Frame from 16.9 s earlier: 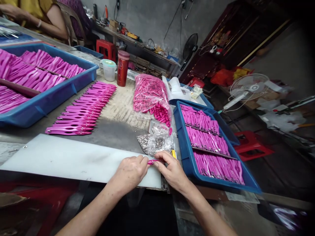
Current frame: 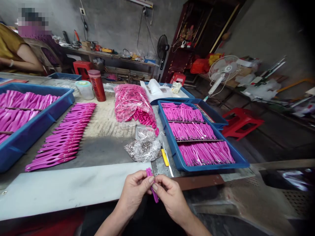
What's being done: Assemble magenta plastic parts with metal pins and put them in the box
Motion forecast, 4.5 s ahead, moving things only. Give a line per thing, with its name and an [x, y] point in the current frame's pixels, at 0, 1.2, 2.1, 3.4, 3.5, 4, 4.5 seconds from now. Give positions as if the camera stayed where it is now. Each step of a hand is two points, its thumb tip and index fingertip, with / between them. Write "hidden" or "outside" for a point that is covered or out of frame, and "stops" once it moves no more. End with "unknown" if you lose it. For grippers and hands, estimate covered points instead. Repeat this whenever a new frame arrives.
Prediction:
long magenta plastic part: [151, 184] [150, 184] [141, 171] [105, 156] [105, 156] [108, 152] [127, 160]
long magenta plastic part: [154, 186] [152, 183] [142, 170] [106, 156] [106, 156] [109, 152] [128, 160]
glossy magenta pointed cap: hidden hidden hidden hidden hidden [143, 117] [144, 142]
left hand: [157, 177]/[155, 183] [154, 184]/[155, 194] [140, 172]/[140, 174] [102, 147]/[107, 148] [102, 147]/[107, 148] [109, 148]/[116, 150] [126, 163]/[129, 159]
right hand: [152, 183]/[152, 192] [155, 176]/[159, 187] [144, 164]/[150, 173] [144, 124]/[142, 125] [144, 124]/[142, 125] [143, 121]/[142, 120] [143, 144]/[140, 145]

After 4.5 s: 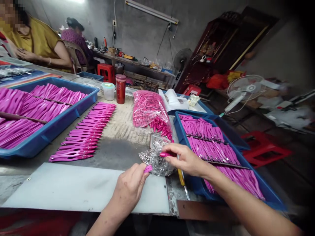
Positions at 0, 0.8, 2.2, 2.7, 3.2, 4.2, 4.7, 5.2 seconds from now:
long magenta plastic part: [147, 170] [160, 192] [163, 202] [163, 202] [162, 199] [151, 186] stops
long magenta plastic part: [148, 170] [161, 193] [163, 202] [163, 203] [162, 200] [152, 188] stops
glossy magenta pointed cap: [167, 155] [175, 191] [171, 202] [171, 203] [169, 200] [159, 185] stops
left hand: [146, 173]/[149, 169] [159, 196]/[159, 192] [160, 204]/[161, 204] [159, 204]/[163, 202] [160, 202]/[161, 202] [152, 187]/[150, 188] stops
right hand: [166, 156]/[162, 156] [174, 194]/[170, 192] [171, 205]/[166, 202] [172, 206]/[166, 203] [169, 202]/[165, 202] [160, 159]/[160, 161] [161, 157]/[160, 159] [165, 157]/[162, 161]

